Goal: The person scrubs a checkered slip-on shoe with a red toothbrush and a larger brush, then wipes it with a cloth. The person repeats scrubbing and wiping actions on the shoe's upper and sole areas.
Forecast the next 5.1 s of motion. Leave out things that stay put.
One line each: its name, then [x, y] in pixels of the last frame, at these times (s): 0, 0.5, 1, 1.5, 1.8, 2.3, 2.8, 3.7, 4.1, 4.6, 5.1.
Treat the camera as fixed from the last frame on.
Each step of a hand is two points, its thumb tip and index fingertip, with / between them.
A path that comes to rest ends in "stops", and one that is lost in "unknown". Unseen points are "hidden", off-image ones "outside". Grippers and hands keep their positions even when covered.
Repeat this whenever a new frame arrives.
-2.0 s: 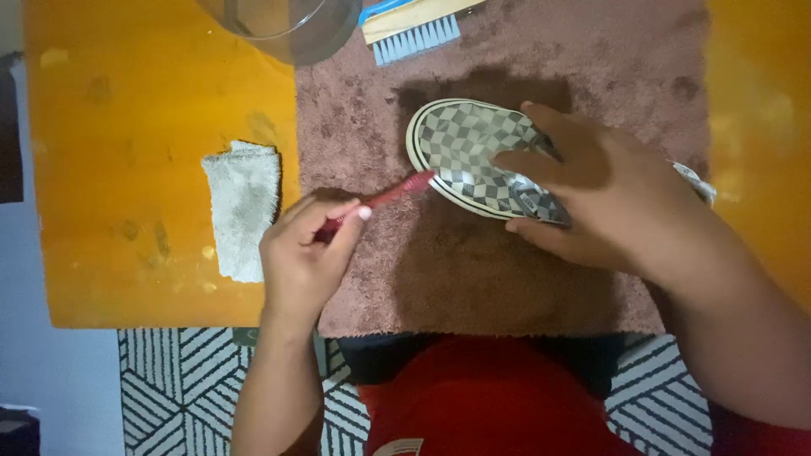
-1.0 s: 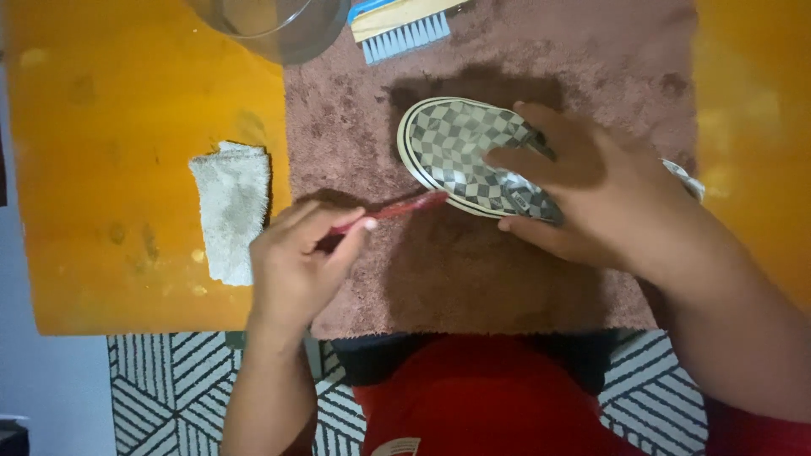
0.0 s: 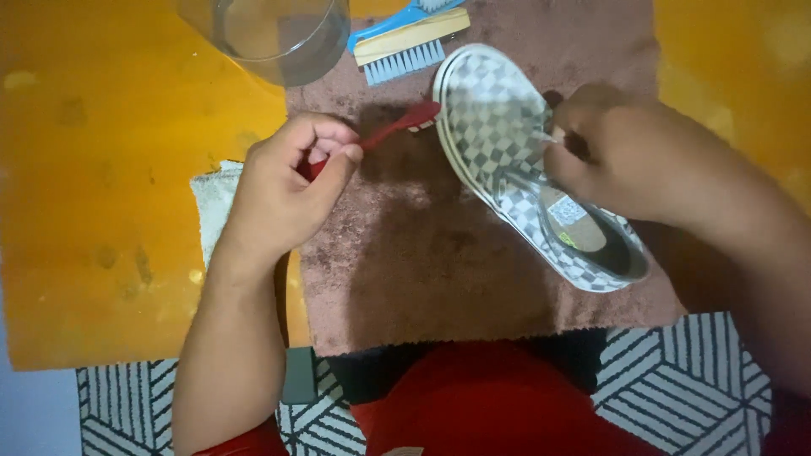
red toothbrush: [365, 143] [384, 157] [386, 151] [410, 181] [417, 190] [409, 189] [412, 187] [447, 200] [466, 222] [460, 217] [423, 197]
checkered slip-on shoe: [532, 177] [513, 172] [512, 162] [512, 163] [513, 162] [515, 164] [513, 165] [511, 165] [511, 164] [511, 163] [526, 186]
left hand: [353, 152]/[354, 142] [372, 161]/[368, 162] [377, 158]/[371, 159] [405, 182]/[399, 184] [414, 189]/[402, 191] [403, 189]/[399, 190] [404, 184]/[400, 184] [440, 206]/[441, 193] [457, 225]/[460, 218] [455, 219]/[456, 207] [416, 197]/[416, 190]
right hand: [546, 152]/[581, 170] [488, 168]/[478, 156] [514, 154]/[504, 150] [517, 155]/[506, 151] [517, 154]/[506, 152] [510, 187]/[541, 147] [534, 162]/[535, 115] [533, 166]/[529, 130] [519, 168]/[528, 116] [534, 158]/[544, 148] [542, 177]/[507, 115]

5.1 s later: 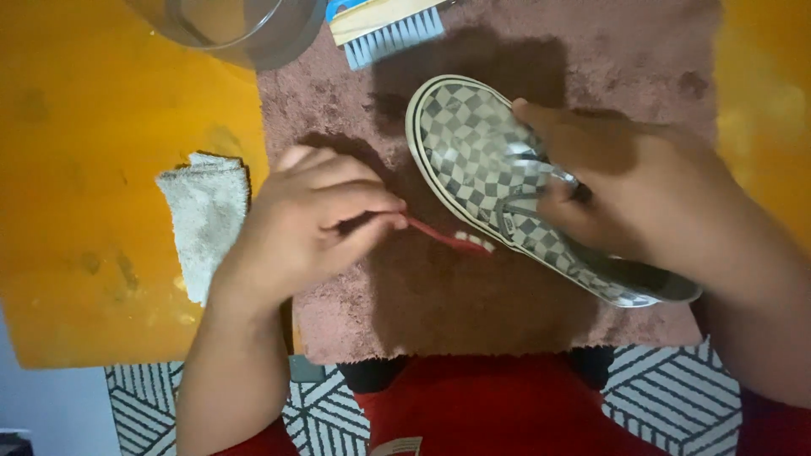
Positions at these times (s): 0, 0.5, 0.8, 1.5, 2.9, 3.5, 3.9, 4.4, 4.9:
red toothbrush: [411, 220] [391, 198] [371, 186] [342, 164] [334, 130] [325, 227] [335, 282] [349, 304] [349, 304]
folded white cloth: [205, 225] [205, 225] [205, 225] [205, 225] [205, 225] [205, 225] [205, 225] [206, 215] [386, 145]
left hand: [404, 220]/[402, 213] [390, 202]/[387, 190] [370, 191]/[371, 179] [340, 166]/[341, 159] [333, 132]/[335, 125] [312, 228]/[319, 217] [344, 277]/[336, 265] [215, 232]/[204, 199] [377, 146]/[389, 85]
right hand: [556, 187]/[518, 109] [554, 193]/[568, 186] [556, 193]/[556, 169] [549, 198]/[512, 122] [555, 190]/[518, 117] [559, 184]/[520, 103] [550, 192]/[507, 149] [544, 186]/[497, 151] [537, 188]/[490, 138]

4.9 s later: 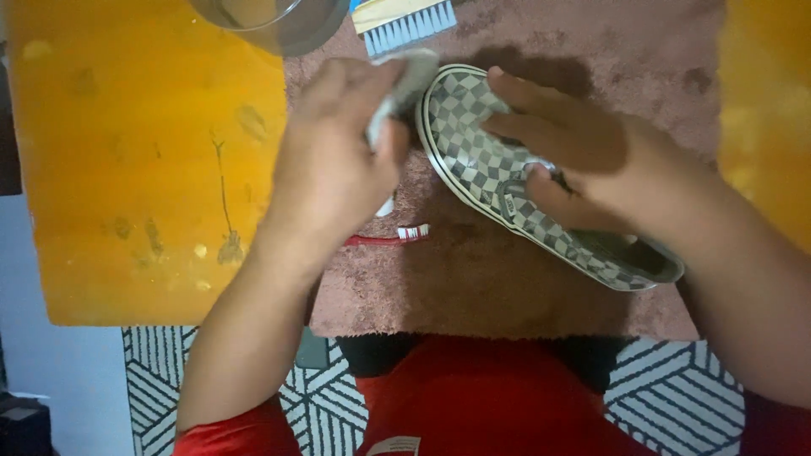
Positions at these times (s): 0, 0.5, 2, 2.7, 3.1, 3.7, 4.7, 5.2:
checkered slip-on shoe: [532, 184] [527, 182] [521, 179] [526, 181] [520, 179] [524, 184] [533, 156] [523, 163]
folded white cloth: [393, 111] [425, 142] [639, 340] [415, 99] [428, 162] [269, 130] [248, 135] [272, 160]
left hand: [387, 117]/[400, 60] [432, 182]/[431, 123] [618, 373]/[659, 333] [401, 126]/[406, 92] [428, 206]/[445, 167] [248, 128]/[249, 85] [255, 146]/[221, 150] [292, 199]/[266, 163]
right hand: [539, 171]/[495, 121] [532, 172]/[489, 116] [543, 154]/[486, 115] [541, 170]/[482, 114] [533, 176]/[485, 109] [531, 167]/[570, 154] [567, 180]/[542, 162] [504, 202]/[505, 121]

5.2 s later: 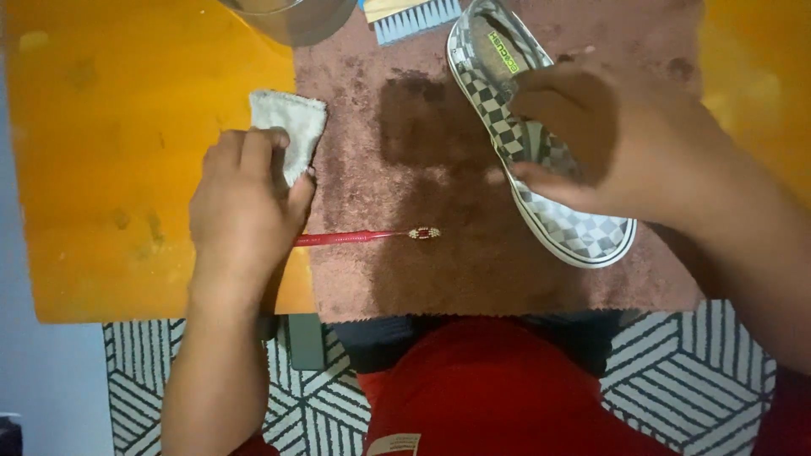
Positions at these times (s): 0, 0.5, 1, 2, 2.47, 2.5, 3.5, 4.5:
red toothbrush: [359, 236] [359, 236] [396, 221] [617, 247] [603, 238] [603, 237] [571, 223] [548, 215]
folded white cloth: [286, 142] [272, 130] [270, 154] stops
left hand: [305, 181]/[280, 145] [304, 172]/[286, 139] [388, 248]/[376, 211] [530, 260]/[548, 261] [536, 262]/[542, 257] [539, 261]/[544, 255] [499, 252]/[514, 249] [482, 239]/[494, 235]
right hand: [518, 174]/[517, 99] [521, 144]/[527, 120] [525, 130]/[540, 132] [529, 131]/[540, 135] [525, 132]/[535, 127] stops

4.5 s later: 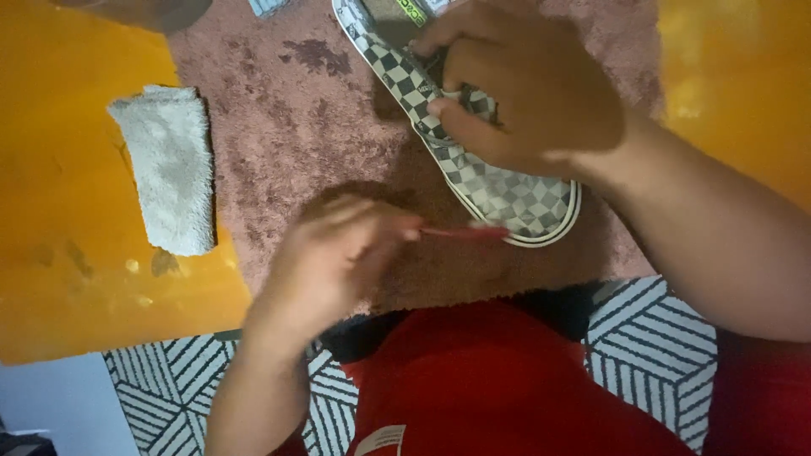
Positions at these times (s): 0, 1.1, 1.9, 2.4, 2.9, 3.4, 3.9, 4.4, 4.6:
red toothbrush: [424, 231] [402, 185] [367, 129] [371, 125] [398, 141] [390, 124] [357, 96] [308, 61] [278, 38]
checkered slip-on shoe: [460, 106] [453, 109] [469, 107] [478, 97] [479, 94] [482, 92] [486, 89] [485, 83] [488, 82]
left hand: [402, 238]/[412, 233] [394, 192]/[389, 178] [358, 137]/[348, 120] [351, 120]/[351, 127] [376, 143]/[371, 125] [368, 133]/[366, 113] [332, 97]/[332, 94] [289, 61]/[290, 62] [264, 44]/[251, 32]
right hand: [433, 102]/[453, 94] [437, 94]/[460, 102] [460, 77]/[485, 77] [475, 68]/[492, 61] [472, 58]/[496, 58] [478, 61]/[497, 60] [484, 53]/[497, 54] [480, 45]/[494, 52] [484, 38]/[505, 51]

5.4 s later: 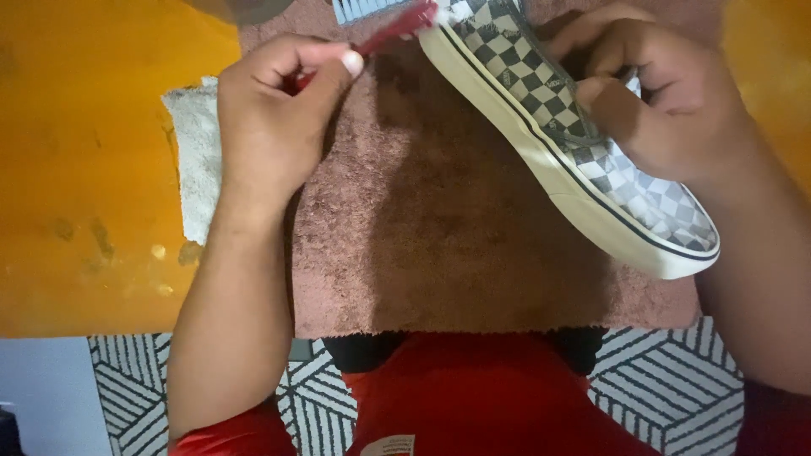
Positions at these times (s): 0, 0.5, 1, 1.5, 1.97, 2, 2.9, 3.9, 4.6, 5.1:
red toothbrush: [360, 51] [354, 43] [389, 79] [397, 76] [372, 59] [363, 54] [376, 62] [433, 114] [503, 185] [480, 185]
checkered slip-on shoe: [574, 125] [576, 126] [576, 122] [579, 121] [578, 121] [577, 121] [577, 122] [575, 125] [564, 130] [555, 135]
left hand: [352, 58]/[351, 52] [345, 50]/[344, 49] [381, 85]/[381, 87] [376, 81]/[388, 83] [364, 68]/[364, 60] [358, 61]/[354, 52] [368, 68]/[363, 58] [426, 121]/[421, 115] [488, 188]/[480, 178] [467, 196]/[467, 171]
right hand: [580, 77]/[594, 96] [580, 82]/[599, 101] [581, 77]/[597, 93] [586, 76]/[601, 93] [586, 76]/[600, 94] [586, 77]/[599, 94] [588, 78]/[602, 94] [582, 84]/[600, 100] [574, 99]/[584, 103] [567, 98]/[585, 118]

